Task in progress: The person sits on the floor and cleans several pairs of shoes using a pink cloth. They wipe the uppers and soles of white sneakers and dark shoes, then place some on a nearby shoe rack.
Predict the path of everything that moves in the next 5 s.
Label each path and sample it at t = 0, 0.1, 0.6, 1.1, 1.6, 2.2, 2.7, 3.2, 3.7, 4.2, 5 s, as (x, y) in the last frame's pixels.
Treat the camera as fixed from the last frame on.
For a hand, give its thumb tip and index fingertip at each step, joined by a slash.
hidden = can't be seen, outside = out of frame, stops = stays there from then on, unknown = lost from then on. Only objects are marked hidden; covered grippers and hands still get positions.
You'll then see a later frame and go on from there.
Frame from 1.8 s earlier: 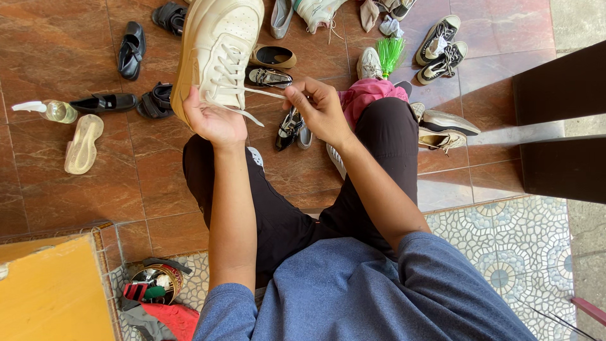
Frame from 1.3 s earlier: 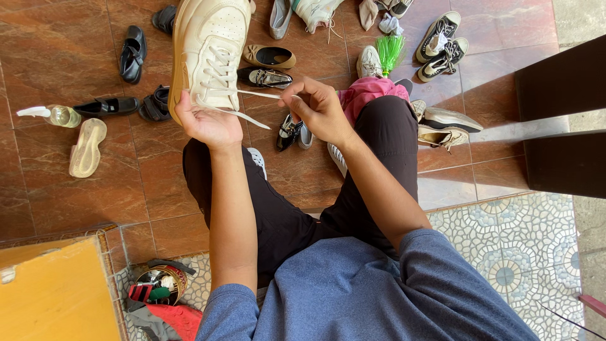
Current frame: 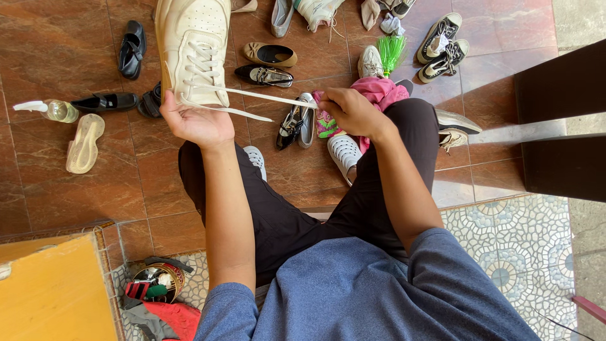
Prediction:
cream platform sneaker: (194, 52) (193, 52) (178, 56) (163, 59) (205, 60) (249, 71) (243, 72) (233, 75) (234, 77) (233, 76) (236, 72)
left hand: (164, 95)/(173, 57) (162, 95)/(171, 57) (150, 100)/(153, 59) (134, 107)/(139, 67) (167, 96)/(180, 59) (259, 100)/(268, 90) (258, 103)/(266, 86) stops
right hand: (322, 107)/(325, 107) (329, 111)/(331, 111) (345, 112)/(343, 109) (360, 119)/(360, 115) (335, 114)/(337, 112) (273, 111)/(272, 106) (272, 106)/(271, 107) (280, 112)/(267, 106) (273, 117)/(268, 110) (271, 116)/(265, 111) (267, 116)/(265, 109)

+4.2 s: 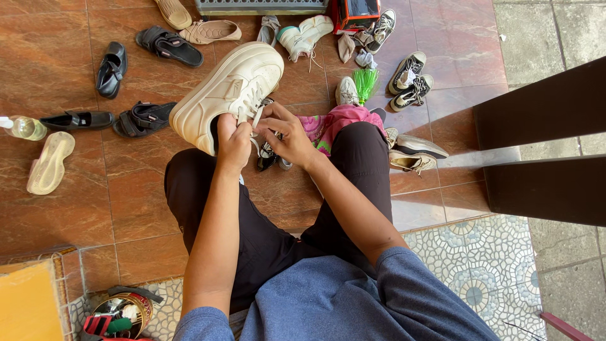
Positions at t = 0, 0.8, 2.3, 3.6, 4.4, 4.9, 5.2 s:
left hand: (248, 125)/(257, 111) (251, 124)/(258, 110) (251, 120)/(251, 100) (224, 123)/(210, 94) (233, 122)/(218, 98) (224, 126)/(217, 93) (232, 128)/(224, 96)

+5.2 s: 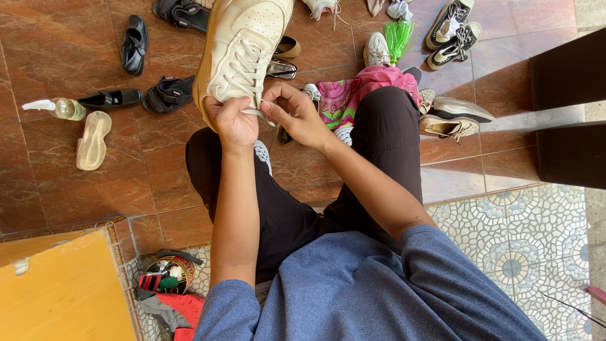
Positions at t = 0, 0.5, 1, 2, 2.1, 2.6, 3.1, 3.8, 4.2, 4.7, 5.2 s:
cream platform sneaker: (241, 55) (243, 53) (256, 50) (285, 75) (282, 78) (286, 95) (279, 103) (283, 101) (288, 98) (279, 99) (289, 110)
left hand: (242, 100)/(232, 64) (245, 102)/(232, 61) (198, 80)/(234, 46) (273, 88)/(278, 77) (274, 92)/(276, 85) (244, 112)/(259, 118) (246, 118)/(258, 127) (279, 119)/(258, 109) (279, 101)/(271, 77) (274, 103)/(263, 83) (271, 98)/(269, 99)
right hand: (265, 106)/(265, 105) (270, 96)/(272, 106) (266, 82)/(273, 103) (296, 86)/(302, 89) (296, 88)/(301, 90) (305, 88)/(304, 89) (298, 98)/(296, 95) (300, 110)/(314, 119) (306, 98)/(316, 104) (382, 46)/(391, 64) (410, 28)/(377, 16)

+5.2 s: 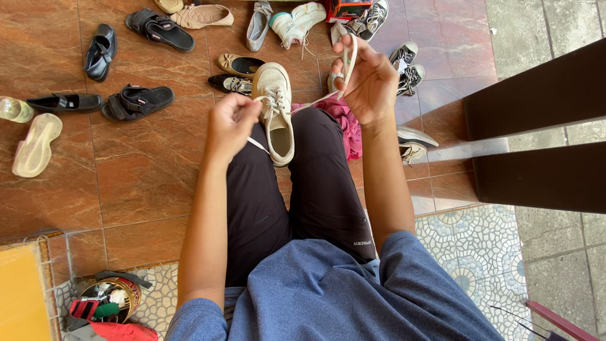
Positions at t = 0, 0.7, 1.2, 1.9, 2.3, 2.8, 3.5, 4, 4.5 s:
left hand: (260, 105)/(258, 107) (273, 70)/(280, 68) (293, 76)/(294, 65) (271, 76)/(268, 99) (269, 91)/(259, 103) (203, 81)/(205, 101) (258, 114)/(255, 112) (251, 96)/(256, 98) (257, 88)/(262, 95)
right hand: (369, 51)/(346, 41) (300, 78)/(280, 50) (291, 65)/(280, 71) (298, 66)/(309, 69) (276, 106)/(274, 87) (350, 81)/(348, 92) (288, 111)/(289, 109) (292, 107)/(294, 112) (286, 82)/(279, 94)

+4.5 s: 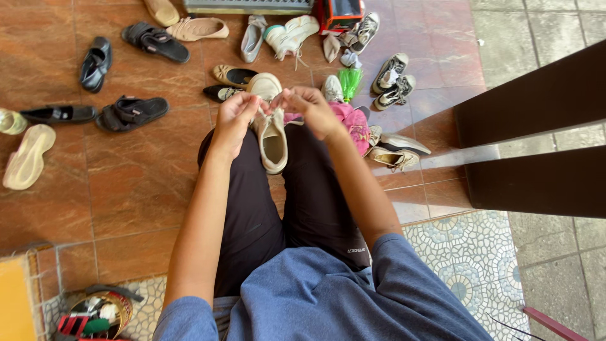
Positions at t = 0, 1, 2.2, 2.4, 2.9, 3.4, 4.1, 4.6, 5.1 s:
cream platform sneaker: (270, 123) (269, 124) (269, 123) (269, 120) (266, 118) (265, 118) (269, 108) (267, 106) (263, 109)
left hand: (257, 97)/(262, 103) (266, 109)/(264, 94) (265, 104)/(259, 102) (263, 99)/(256, 97) (260, 96)/(255, 93) (248, 92)/(247, 92) (238, 90)/(234, 90) (251, 92)/(237, 86) (255, 115)/(249, 107)
right hand: (286, 91)/(280, 102) (272, 106)/(271, 100) (263, 97)/(262, 105) (264, 104)/(261, 103) (262, 109)/(266, 98) (263, 106)/(269, 102) (289, 94)/(294, 93) (292, 88)/(299, 87) (270, 120)/(270, 88)

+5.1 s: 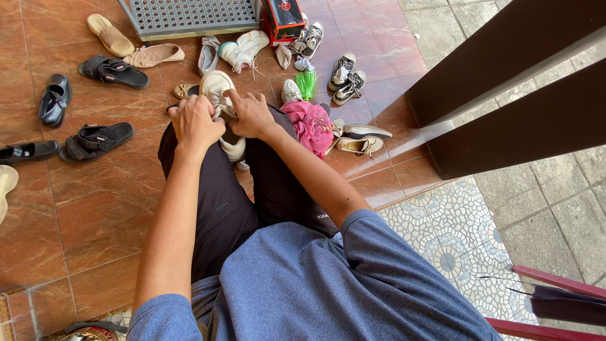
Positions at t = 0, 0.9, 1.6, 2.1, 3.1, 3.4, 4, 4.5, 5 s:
cream platform sneaker: (223, 114) (226, 133) (220, 130) (217, 127) outside hidden hidden hidden hidden
white sneaker with teal heel: (243, 50) (243, 50) (243, 50) (243, 50) (243, 50) (243, 50) (243, 50) (243, 50) (226, 19)
left hand: (217, 120)/(210, 113) (214, 133)/(203, 110) (207, 122)/(212, 109) (212, 118)/(210, 111) (243, 76)/(237, 71) (262, 82)/(256, 80) (246, 73)/(240, 71) (235, 104)/(228, 97) (235, 88)/(229, 82)
right hand: (232, 123)/(226, 93) (230, 123)/(221, 104) (225, 124)/(227, 121) (224, 137)/(235, 129) outside unknown

